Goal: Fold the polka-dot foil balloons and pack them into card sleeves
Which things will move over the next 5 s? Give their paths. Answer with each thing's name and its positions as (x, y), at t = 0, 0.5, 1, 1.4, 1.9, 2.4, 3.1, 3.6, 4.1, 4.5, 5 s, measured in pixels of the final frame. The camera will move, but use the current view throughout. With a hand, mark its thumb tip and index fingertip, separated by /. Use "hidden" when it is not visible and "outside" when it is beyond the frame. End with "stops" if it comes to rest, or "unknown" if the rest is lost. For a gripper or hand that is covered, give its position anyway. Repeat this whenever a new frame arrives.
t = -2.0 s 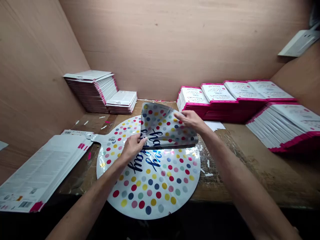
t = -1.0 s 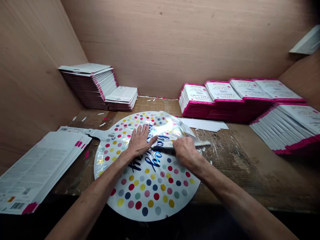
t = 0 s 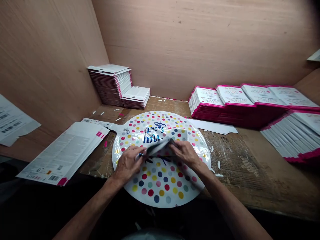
polka-dot foil balloon: (160, 148) (160, 142) (172, 149) (169, 145) (152, 165) (165, 175) (171, 169) (160, 162) (162, 156) (161, 148) (161, 160)
white and pink card sleeve: (62, 152) (62, 152) (62, 152) (62, 152) (62, 152) (66, 152) (139, 144) (133, 136) (142, 130) (144, 127) (147, 128)
left hand: (145, 155)/(146, 150) (141, 140)/(139, 140) (157, 151)/(160, 150) (161, 143)/(157, 141) (154, 143)/(149, 142) (90, 144)/(85, 150) (148, 152)/(142, 146) (140, 150)/(142, 152) (149, 148)/(151, 147) (151, 141)/(143, 138) (136, 134)/(163, 135)
right hand: (169, 145)/(171, 152) (150, 150)/(146, 145) (182, 151)/(180, 157) (172, 138)/(175, 136) (149, 152)/(152, 152) (162, 157)/(168, 165) (166, 154)/(174, 160) (155, 150)/(156, 139) (164, 141)/(165, 144) (162, 156)/(171, 137) (168, 172)/(158, 161)

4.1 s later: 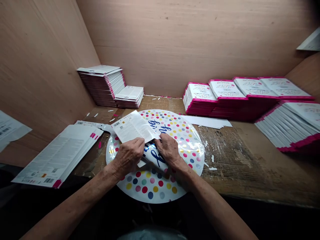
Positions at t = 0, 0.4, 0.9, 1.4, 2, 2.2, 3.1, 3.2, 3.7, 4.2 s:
polka-dot foil balloon: (156, 155) (153, 147) (153, 158) hidden hidden hidden hidden hidden hidden hidden
white and pink card sleeve: (134, 130) (137, 127) (139, 127) (144, 135) (166, 159) (165, 160) (169, 161) (170, 162) (172, 164) (174, 164)
left hand: (141, 147)/(144, 146) (143, 140)/(136, 138) (126, 134)/(154, 133) (136, 138)/(155, 147) (169, 150)/(169, 144) (166, 150)/(165, 143) (169, 152)/(168, 143) (169, 152)/(168, 143) (172, 153)/(171, 145) (175, 152)/(175, 145)
right hand: (157, 139)/(159, 143) (154, 154)/(162, 135) (159, 169)/(150, 159) unknown

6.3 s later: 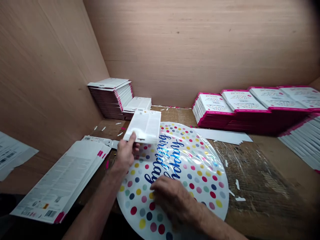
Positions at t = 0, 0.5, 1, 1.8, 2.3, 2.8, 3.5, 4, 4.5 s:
polka-dot foil balloon: (171, 172) (171, 172) (171, 172) (175, 178) (178, 179) (179, 176) (201, 178) (195, 178) (189, 177)
white and pink card sleeve: (144, 127) (136, 108) (138, 105) stops
left hand: (136, 125)/(135, 131) (131, 130)/(125, 125) (137, 117)/(135, 106) (120, 170)/(118, 175) (127, 152)/(124, 148) outside/(151, 234) (209, 213)/(190, 224) (185, 175)/(177, 161) (188, 180)/(184, 160)
right hand: (155, 190)/(151, 189) (149, 168)/(148, 173) (151, 167)/(151, 173) (119, 155)/(121, 152) (144, 145)/(143, 150) (197, 152)/(201, 157) (204, 171)/(195, 158) (226, 193)/(231, 180) (217, 188)/(201, 178)

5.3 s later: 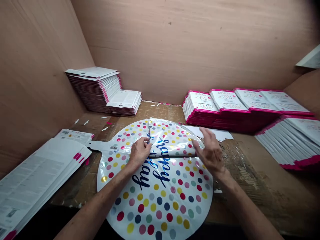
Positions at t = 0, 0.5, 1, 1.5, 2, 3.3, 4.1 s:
polka-dot foil balloon: (170, 140) (171, 138) (177, 150) (174, 164) (167, 166) (155, 156) (153, 152)
left hand: (150, 143)/(150, 140) (161, 153)/(155, 138) (160, 150)/(146, 145) (164, 153)/(162, 142) (168, 155)/(167, 141) (136, 154)/(132, 148) (144, 154)/(139, 146)
right hand: (191, 139)/(193, 128) (179, 150)/(175, 146) (176, 173)/(171, 159) (172, 175)/(167, 165) (176, 189)/(169, 179) (146, 169)/(142, 164) (162, 143)/(165, 146)

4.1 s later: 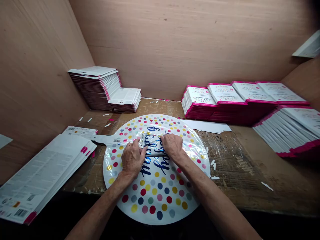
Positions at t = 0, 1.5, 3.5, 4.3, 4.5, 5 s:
polka-dot foil balloon: (154, 145) (170, 169) (165, 158) (162, 177) hidden hidden
white and pink card sleeve: (39, 175) (38, 179) hidden (155, 143) (166, 146) (163, 153)
left hand: (145, 147)/(141, 140) (66, 161)/(63, 168) unknown
right hand: (163, 136)/(166, 140) (170, 155)/(174, 161) (172, 143)/(173, 146) (169, 186)/(158, 174) (164, 171)/(155, 160) (169, 197)/(157, 188)

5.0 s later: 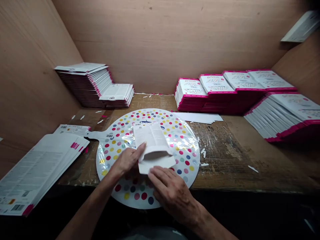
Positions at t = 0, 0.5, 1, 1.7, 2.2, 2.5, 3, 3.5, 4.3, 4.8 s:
polka-dot foil balloon: (148, 155) (148, 155) (148, 155) (148, 155) (148, 155) (148, 155) (148, 155) (148, 155) (148, 155) (144, 147)
white and pink card sleeve: (152, 144) (161, 159) (166, 161) (170, 164) (177, 160) (165, 154) (143, 133) (111, 92) (109, 92) (109, 92)
pile of flat card sleeves: (36, 173) (36, 173) (36, 173) (36, 173) (36, 173) (36, 173) (36, 173) (36, 173) (36, 173) (44, 159)
left hand: (144, 141)/(142, 154) (167, 153)/(165, 141) (166, 155)/(168, 143) (172, 211)/(170, 186) (166, 170)/(156, 157) (163, 161)/(154, 152) (140, 148)/(140, 148) (110, 100)/(108, 102) (99, 144)/(100, 142) (77, 150)/(72, 141)
right hand: (157, 183)/(146, 175) (170, 171)/(167, 170) (167, 171)/(168, 171) (184, 198)/(180, 187) (185, 190)/(183, 176) (180, 175)/(177, 165) (143, 153)/(146, 155) (138, 167)/(135, 167) (190, 129)/(194, 134) (95, 141)/(104, 141)

